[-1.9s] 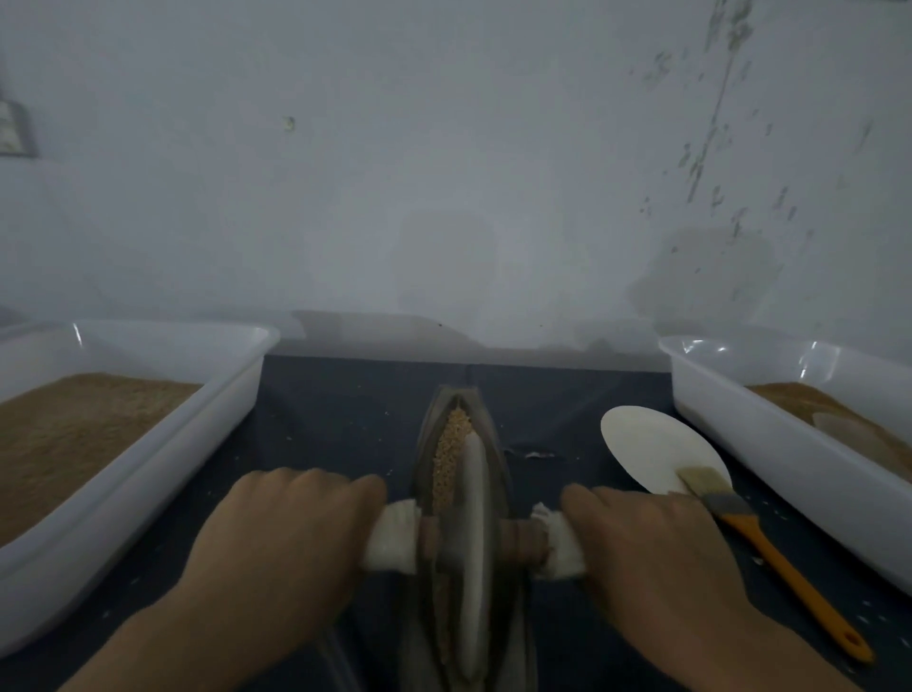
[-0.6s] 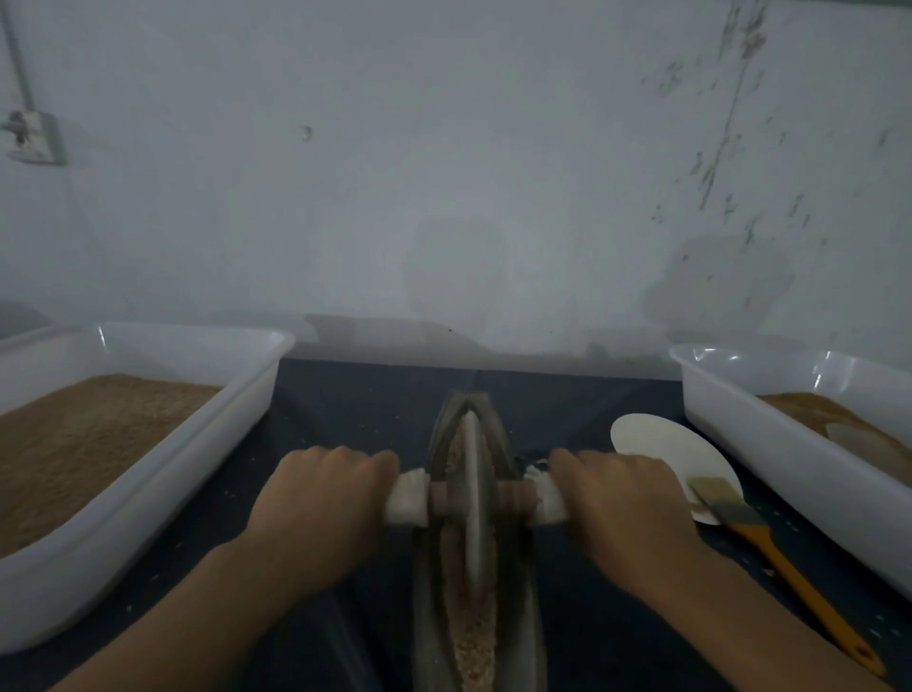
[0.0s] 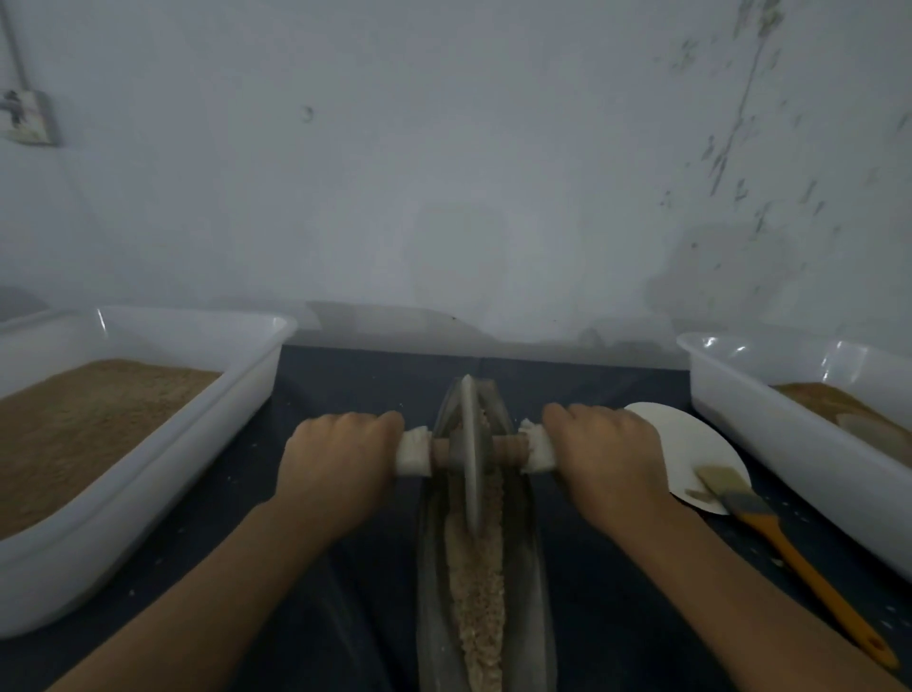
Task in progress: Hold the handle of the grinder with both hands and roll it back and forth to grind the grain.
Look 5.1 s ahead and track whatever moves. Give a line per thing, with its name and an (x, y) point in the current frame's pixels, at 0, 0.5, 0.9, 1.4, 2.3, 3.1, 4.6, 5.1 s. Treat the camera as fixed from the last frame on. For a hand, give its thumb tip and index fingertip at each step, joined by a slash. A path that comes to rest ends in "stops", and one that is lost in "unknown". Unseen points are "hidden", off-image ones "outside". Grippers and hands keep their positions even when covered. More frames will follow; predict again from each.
metal grinding wheel with wooden handles: (470, 452) (483, 518) (472, 470) (480, 461) (475, 439) (480, 438) (473, 467) (468, 530)
left hand: (384, 470)/(379, 457) (395, 521)/(377, 500) (392, 473)/(381, 460) (394, 459)/(387, 445) (395, 450)/(385, 432) (400, 446)/(390, 431) (397, 471)/(384, 455) (407, 526)/(380, 506)
right hand: (585, 487)/(573, 457) (616, 558)/(608, 528) (601, 520)/(583, 485) (590, 505)/(582, 475) (586, 472)/(571, 449) (569, 453)/(564, 440) (567, 501)/(567, 472) (593, 549)/(592, 530)

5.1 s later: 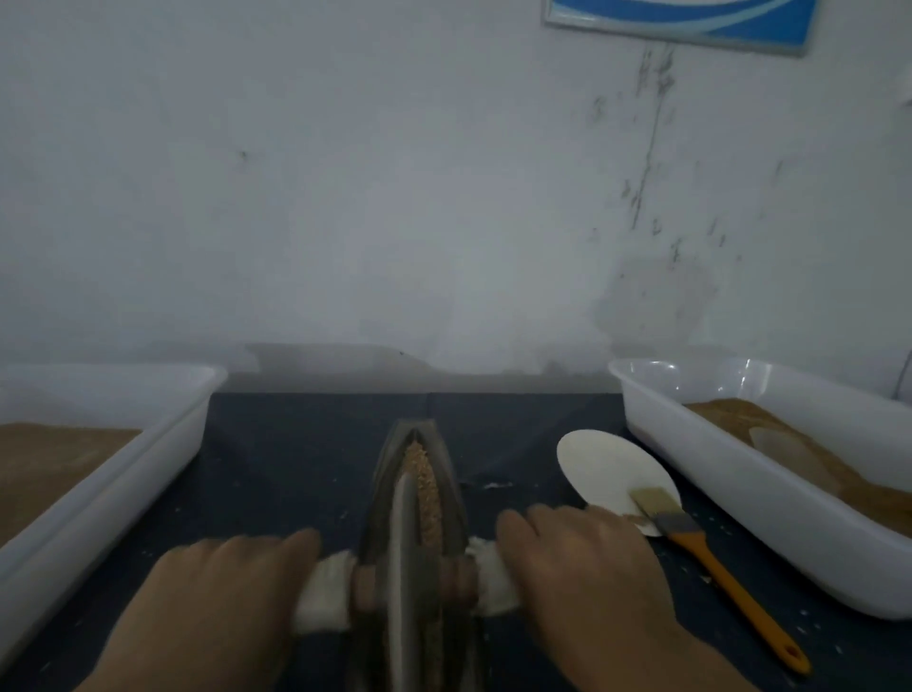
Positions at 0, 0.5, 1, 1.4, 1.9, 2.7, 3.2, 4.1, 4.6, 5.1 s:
metal grinding wheel with wooden handles: (405, 585) (413, 493) (410, 569) (406, 515) (423, 519) (433, 504) (441, 586) (434, 564) (430, 523) (420, 499)
left hand: (340, 588)/(311, 569) (329, 519)/(323, 498) (282, 652)/(290, 587) (326, 532)/(306, 522) (325, 536)/(312, 519) (333, 506)/(327, 496) (308, 602)/(297, 579) (308, 582)/(300, 558) (326, 532)/(322, 513) (336, 510)/(326, 496)
right hand: (532, 589)/(527, 571) (503, 516)/(501, 494) (537, 588)/(529, 564) (497, 516)/(494, 492) (507, 533)/(510, 511) (502, 516)/(514, 503) (545, 600)/(550, 586) (540, 585)/(546, 567) (516, 556)/(521, 531) (505, 506)/(505, 488)

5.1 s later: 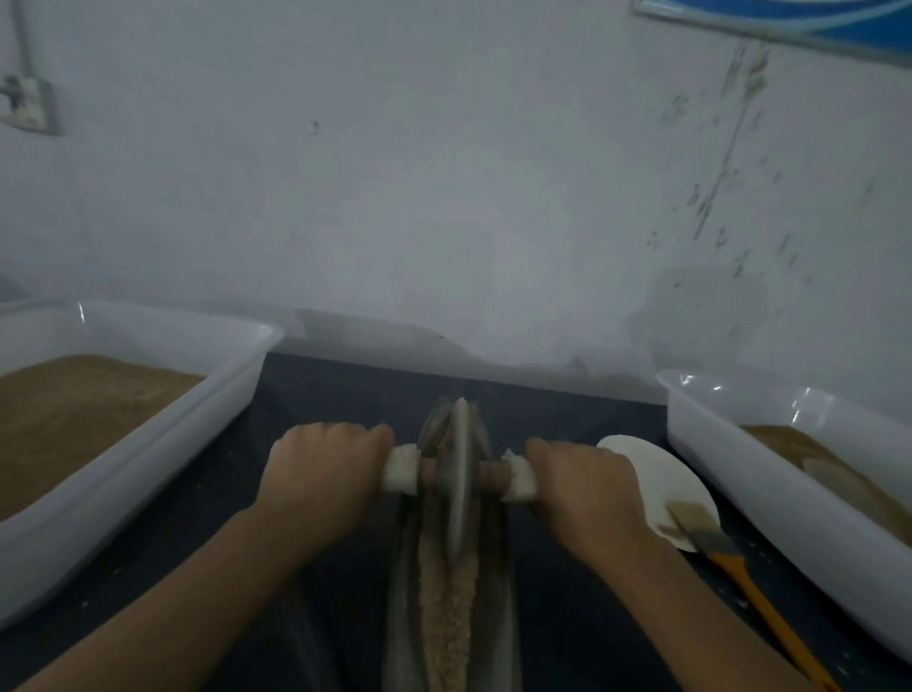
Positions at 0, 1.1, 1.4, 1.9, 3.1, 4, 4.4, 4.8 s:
metal grinding wheel with wooden handles: (459, 477) (459, 501) (453, 555) (449, 530) (446, 483) (449, 468) (473, 565) (462, 466)
left hand: (378, 475)/(371, 460) (375, 496)/(369, 478) (353, 558)/(336, 537) (362, 529)/(347, 514) (371, 497)/(355, 482) (379, 474)/(369, 463) (362, 550)/(354, 529) (379, 464)/(375, 452)
right hand: (540, 497)/(544, 479) (542, 538)/(554, 516) (576, 599)/(575, 565) (566, 574)/(564, 539) (536, 493)/(533, 473) (533, 474)/(528, 458) (562, 606)/(587, 592) (531, 477)/(536, 468)

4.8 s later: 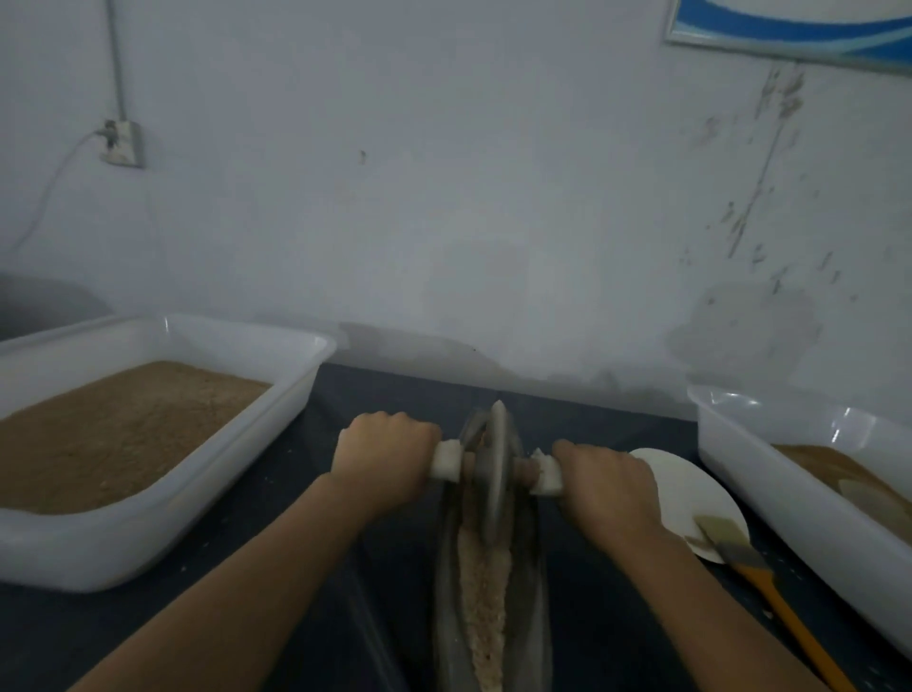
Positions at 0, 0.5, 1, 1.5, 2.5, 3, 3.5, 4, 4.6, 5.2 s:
metal grinding wheel with wooden handles: (497, 469) (501, 549) (498, 506) (500, 488) (489, 476) (493, 489) (483, 554) (495, 469) (487, 497) (499, 560)
left hand: (423, 465)/(420, 453) (407, 545)/(402, 517) (414, 503)/(411, 490) (422, 480)/(419, 468) (424, 480)/(416, 465) (422, 486)/(413, 468) (419, 558)/(404, 531) (428, 467)/(420, 451) (411, 497)/(396, 486) (358, 596)/(376, 540)
right hand: (561, 483)/(566, 474) (612, 614)/(606, 573) (566, 536)/(571, 508) (569, 524)/(577, 500) (569, 498)/(571, 479) (581, 528)/(582, 505) (624, 618)/(615, 579) (565, 497)/(572, 480) (590, 536)/(589, 509) (621, 609)/(627, 589)

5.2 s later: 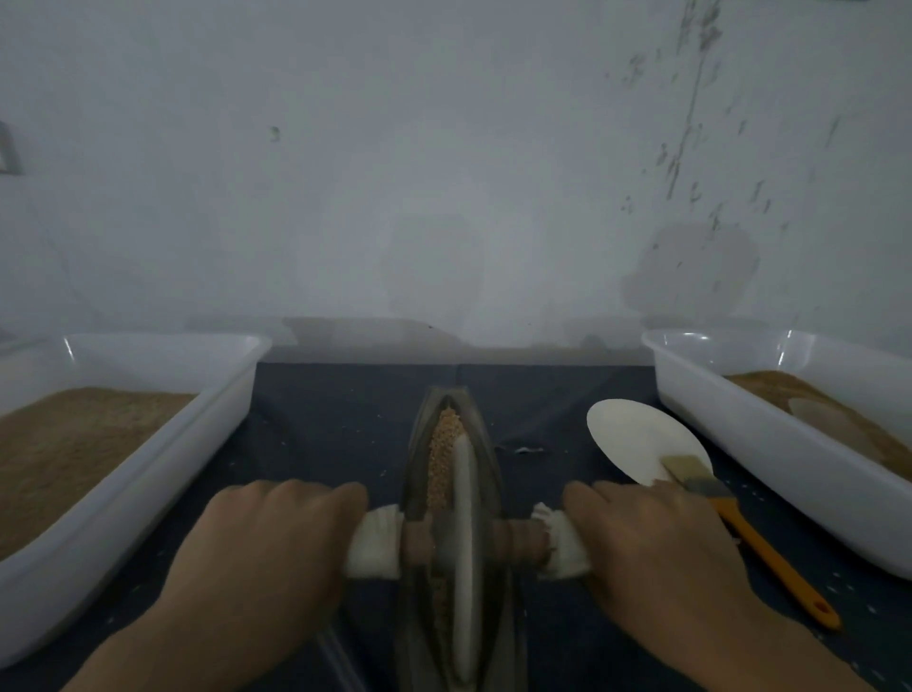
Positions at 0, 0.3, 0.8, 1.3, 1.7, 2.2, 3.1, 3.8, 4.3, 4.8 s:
metal grinding wheel with wooden handles: (465, 544) (446, 448) (471, 544) (456, 439) (455, 541) (451, 451) (448, 488) (459, 450) (446, 488) (440, 518)
left hand: (317, 611)/(324, 550) (374, 464)/(357, 455) (317, 601)/(324, 549) (377, 441)/(369, 428) (351, 554)/(328, 539) (374, 460)/(362, 448) (369, 497)/(354, 483) (376, 450)/(372, 439) (369, 505)/(348, 495) (356, 543)/(331, 527)
right hand: (595, 567)/(597, 549) (536, 450)/(537, 433) (601, 589)/(600, 553) (531, 443)/(538, 433) (597, 570)/(592, 541) (534, 451)/(536, 436) (554, 506)/(552, 480) (530, 456)/(540, 447) (548, 496)/(546, 473) (567, 544)/(559, 503)

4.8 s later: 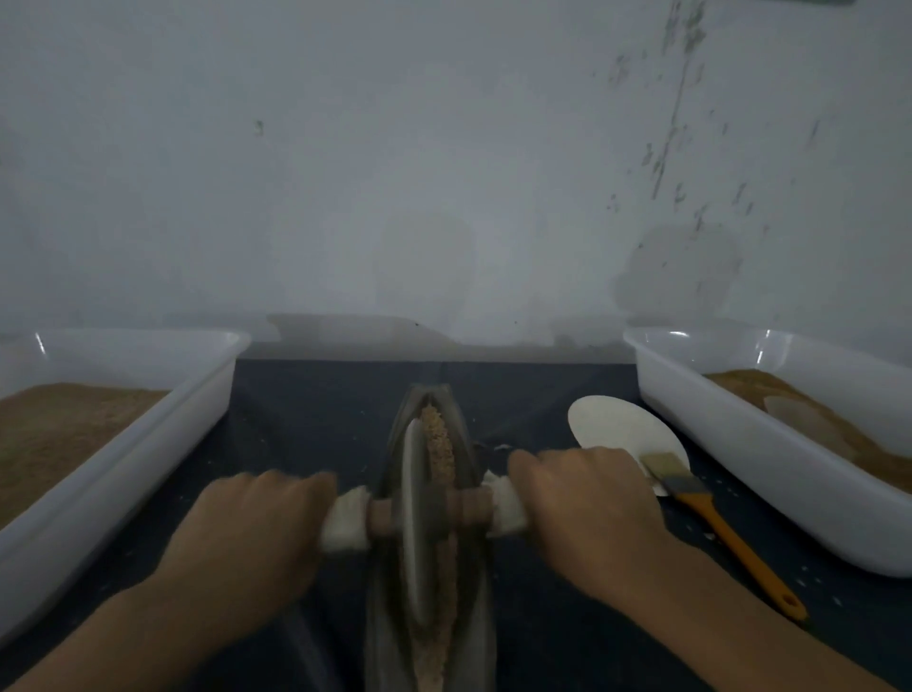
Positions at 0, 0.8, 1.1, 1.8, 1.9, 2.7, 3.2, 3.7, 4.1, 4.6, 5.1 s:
metal grinding wheel with wooden handles: (416, 515) (417, 514) (438, 499) (419, 539) (416, 505) (424, 495) (428, 463) (433, 475) (425, 514) (424, 446) (421, 541)
left hand: (330, 540)/(304, 524) (337, 541)/(309, 521) (323, 547)/(325, 506) (340, 556)/(328, 537) (346, 526)/(329, 508) (352, 512)/(337, 497) (362, 474)/(344, 459) (361, 482)/(344, 471) (348, 531)/(327, 518) (362, 459)/(344, 455) (328, 588)/(310, 542)
right hand: (542, 539)/(535, 499) (543, 541)/(534, 506) (543, 533)/(542, 510) (560, 578)/(544, 534) (526, 531)/(521, 496) (518, 521)/(517, 494) (498, 465)/(501, 451) (496, 478)/(503, 469) (507, 520)/(513, 504) (495, 446)/(496, 432) (539, 571)/(534, 533)

